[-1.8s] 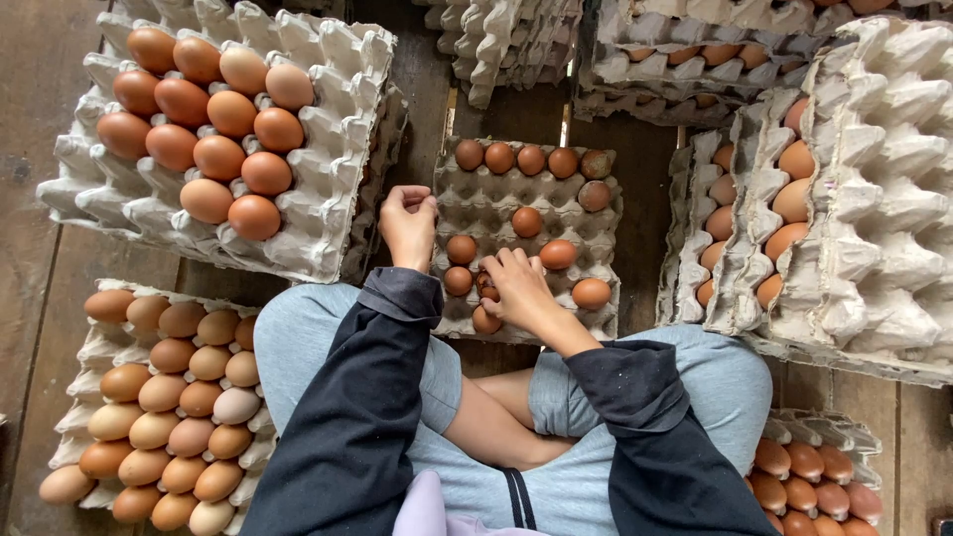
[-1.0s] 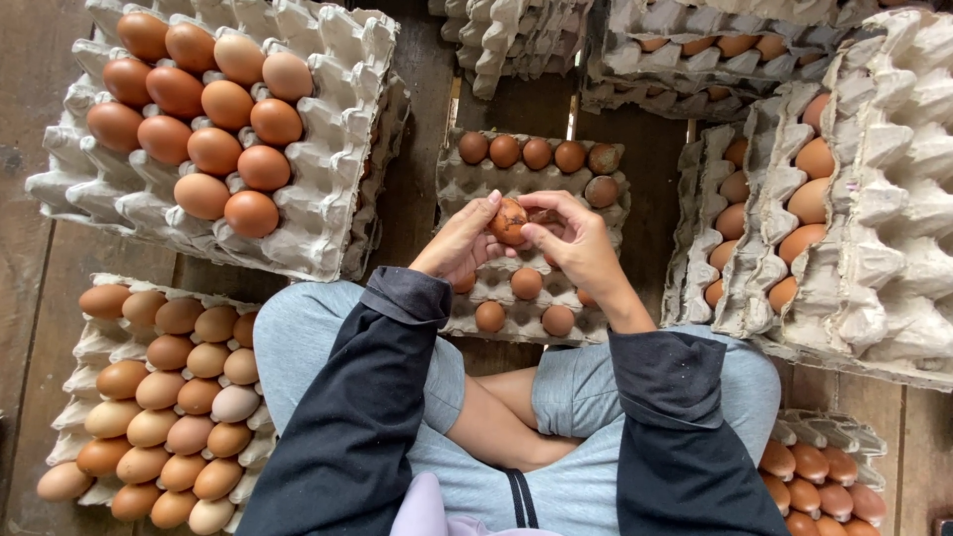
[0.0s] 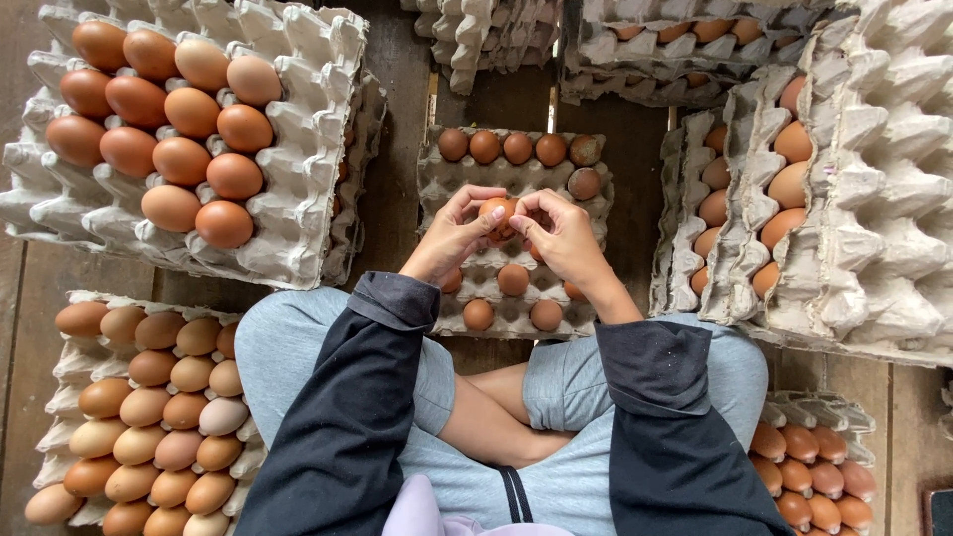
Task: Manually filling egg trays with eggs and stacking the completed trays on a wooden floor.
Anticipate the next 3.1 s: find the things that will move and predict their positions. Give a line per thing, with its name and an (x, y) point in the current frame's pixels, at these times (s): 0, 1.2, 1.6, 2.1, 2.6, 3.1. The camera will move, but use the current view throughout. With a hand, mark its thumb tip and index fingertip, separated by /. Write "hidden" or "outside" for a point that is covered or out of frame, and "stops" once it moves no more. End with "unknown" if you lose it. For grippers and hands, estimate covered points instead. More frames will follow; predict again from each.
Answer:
cracked brown egg: (497, 216) (500, 207) (494, 207) (493, 215) (507, 240) (528, 225)
left hand: (501, 209)/(502, 191) (485, 193)/(505, 177) (481, 191)/(503, 173) (475, 193)/(514, 185) (496, 197)/(521, 206) (510, 203)/(520, 220)
right hand: (512, 216)/(516, 220) (511, 232)/(519, 202) (532, 210)/(527, 211) (644, 188)/(651, 178) (485, 274)/(488, 205) (504, 251)/(517, 200)

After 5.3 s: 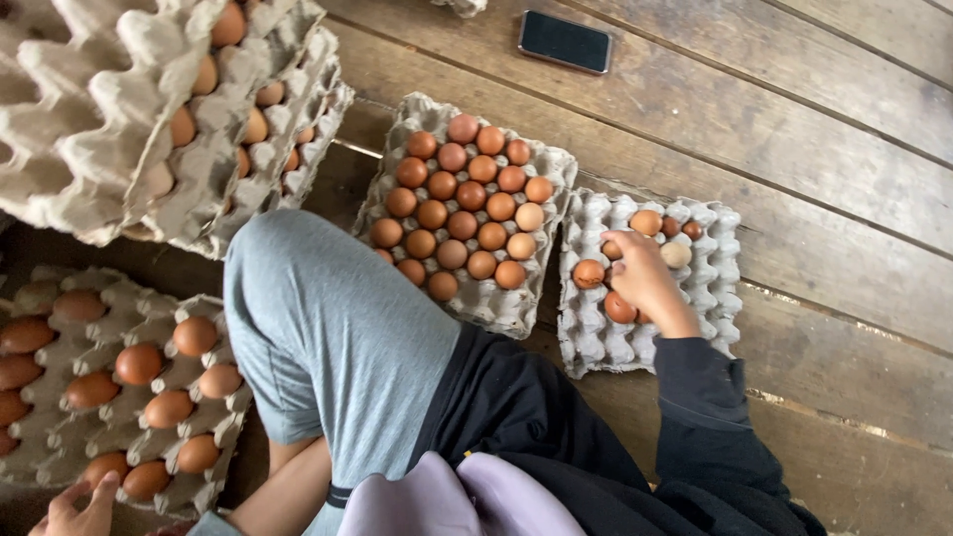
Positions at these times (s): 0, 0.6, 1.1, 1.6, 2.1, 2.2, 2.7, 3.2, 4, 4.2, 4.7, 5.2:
brown egg: (104, 471) (104, 471) (127, 507) (59, 512) (128, 478) (122, 478) stops
brown egg: (144, 479) (144, 479) (144, 479) (144, 479) (95, 500) (84, 505) (16, 533) (61, 522) (69, 531) (71, 534) outside outside
reddish-brown egg: (138, 363) (138, 363) (138, 363) (138, 363) (138, 363) (138, 363) (138, 363) (138, 363) (159, 389) (130, 406) (93, 467) (151, 479)
brown egg: (195, 335) (195, 335) (195, 335) (195, 335) (195, 335) (195, 335) (195, 335) (195, 335) (195, 335) (195, 335) (214, 360) (104, 433)
brown egg: (34, 419) (34, 419) (34, 419) (34, 419) (34, 419) (34, 419) (31, 423) (10, 482) hidden hidden hidden (144, 401)
right hand: (613, 270)/(595, 240) (157, 441)/(179, 444) (144, 494)/(95, 517) (49, 528)/(26, 514) (140, 485)/(105, 482) (137, 480)/(102, 479) (62, 432)/outside outside (172, 392)/(136, 385) (144, 423)/(116, 407) (236, 369)/(199, 354) (121, 453)/(73, 448)

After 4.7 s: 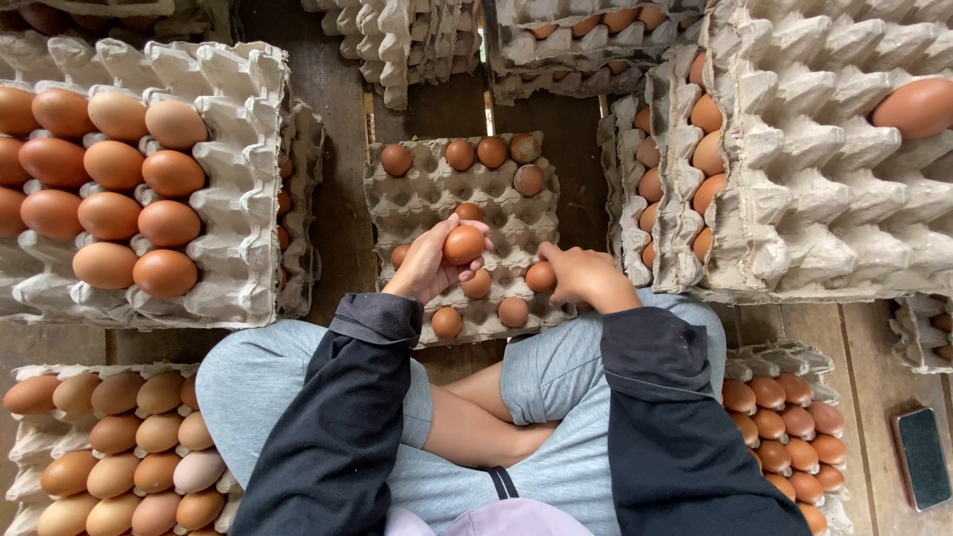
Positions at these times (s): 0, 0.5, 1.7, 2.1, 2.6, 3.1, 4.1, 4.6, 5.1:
reddish-brown egg: (463, 244) (466, 290) (429, 259) (425, 254) (422, 253) (460, 254) (830, 182) (558, 249) (539, 263)
brown egg: (542, 277) (522, 258) outside (924, 144) stops
brown egg: hidden (558, 276) hidden outside outside outside stops
left hand: (456, 213)/(486, 225) (490, 231)/(501, 247) (438, 219)/(456, 214) (433, 216)/(449, 209) (428, 216)/(442, 207) (465, 219)/(482, 202) (425, 214)/(430, 202) (376, 215)/(375, 204) (449, 271)/(433, 233)
right hand: (554, 305)/(547, 266) (522, 284)/(504, 241) (925, 154)/outside outside outside (611, 254)/(594, 194) (823, 194)/(869, 135) (535, 253)/(536, 247) (482, 291)/(472, 263)

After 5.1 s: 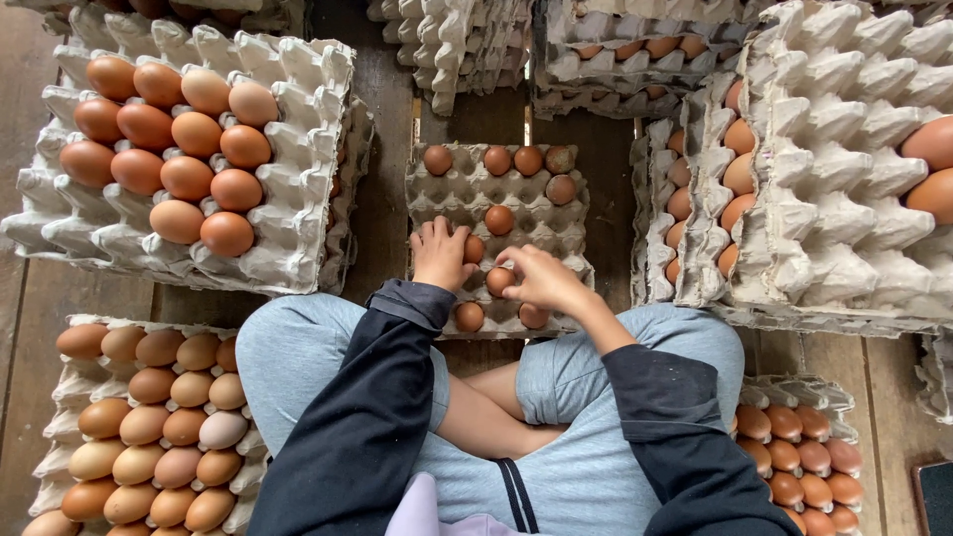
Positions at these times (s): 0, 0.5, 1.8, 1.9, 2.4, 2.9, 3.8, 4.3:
brown egg: (471, 249) (473, 222) (523, 250) (526, 252) outside (934, 229) stops
reddish-brown egg: (565, 268) (547, 280) (519, 295) (522, 294) (532, 264) stops
light brown egg: (502, 280) (521, 246) hidden hidden outside outside outside hidden
left hand: (476, 272)/(464, 234) (475, 214)/(479, 203) (536, 252)/(526, 220) (530, 249)/(520, 218) (494, 210)/(518, 201) (489, 214)/(511, 205) (474, 204)/(486, 190) (419, 217)/(409, 201)
right hand: (508, 293)/(500, 265) (521, 262)/(506, 229) (516, 278)/(516, 236) (527, 280)/(528, 240) outside outside outside (575, 219)/(566, 204)

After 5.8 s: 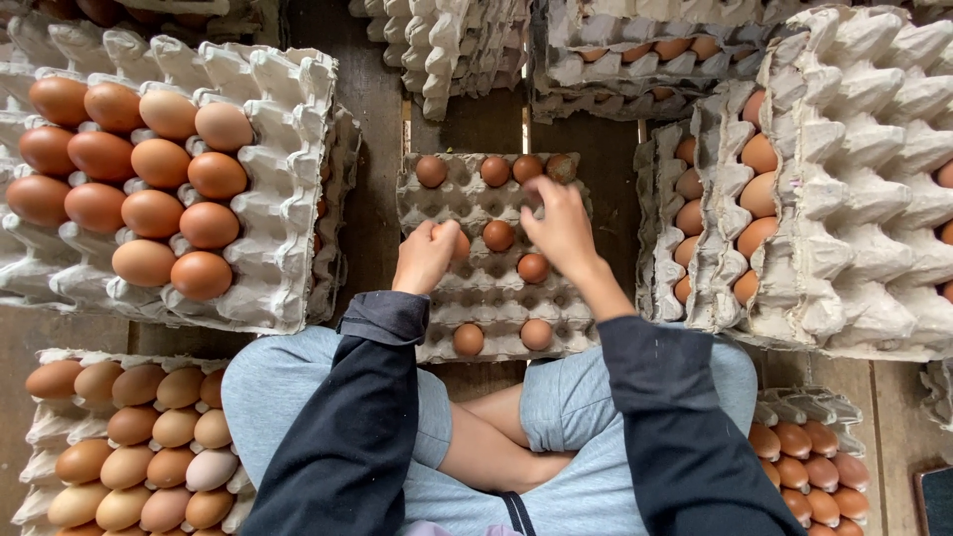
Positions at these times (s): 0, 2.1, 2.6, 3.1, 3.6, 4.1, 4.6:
brown egg: (457, 244) (372, 216) (372, 221) (378, 227) (414, 248) (426, 256) (425, 264)
brown egg: (494, 170) outside outside outside hidden hidden hidden
brown egg: (499, 235) (499, 235) (499, 235) (499, 235) (499, 235) (513, 249) (526, 262)
left hand: (460, 234)/(453, 243) (392, 133)/(388, 166) (375, 196)/(377, 216) (394, 195)/(375, 204) (403, 225)/(405, 222) (401, 225)/(423, 228) (409, 225)/(416, 229)
right hand: (522, 216)/(523, 196) outside/(922, 526) outside outside (687, 318)/(676, 307) (522, 278)/(508, 238) (513, 239)/(504, 227)

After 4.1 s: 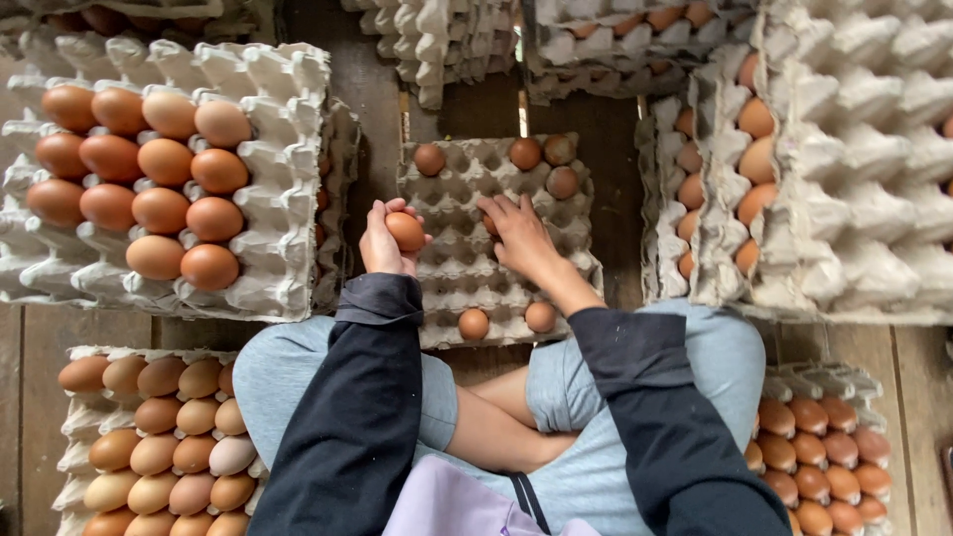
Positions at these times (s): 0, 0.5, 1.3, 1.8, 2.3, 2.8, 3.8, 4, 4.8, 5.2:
brown egg: (402, 231) (402, 238) (385, 231) (372, 229) (378, 226) (383, 222) (427, 234) (434, 235) (450, 229) (436, 218)
brown egg: (429, 158) (429, 158) (411, 163) (283, 172) (106, 220) (95, 267) stops
brown egg: (493, 222) (501, 232) (458, 192) (357, 199) (224, 237) (382, 249) (588, 266) (592, 269) (557, 278) (553, 276)
left hand: (376, 201)/(398, 204) (383, 201)/(391, 205) (344, 216)/(368, 207) (335, 211)/(349, 202) (337, 207)/(345, 198) (355, 209)/(366, 202) (413, 206)/(427, 205) (432, 214)/(431, 209) (419, 203)/(454, 198) (434, 199)/(435, 190)
right hand: (499, 248)/(482, 208) (483, 206)/(474, 196) (415, 177)/(404, 144) (279, 161)/(251, 150) (112, 258)/(94, 195) (97, 267)/(25, 221) (566, 245)/(558, 216) (572, 243)/(567, 216) (525, 261)/(521, 230) (518, 246)/(508, 225)

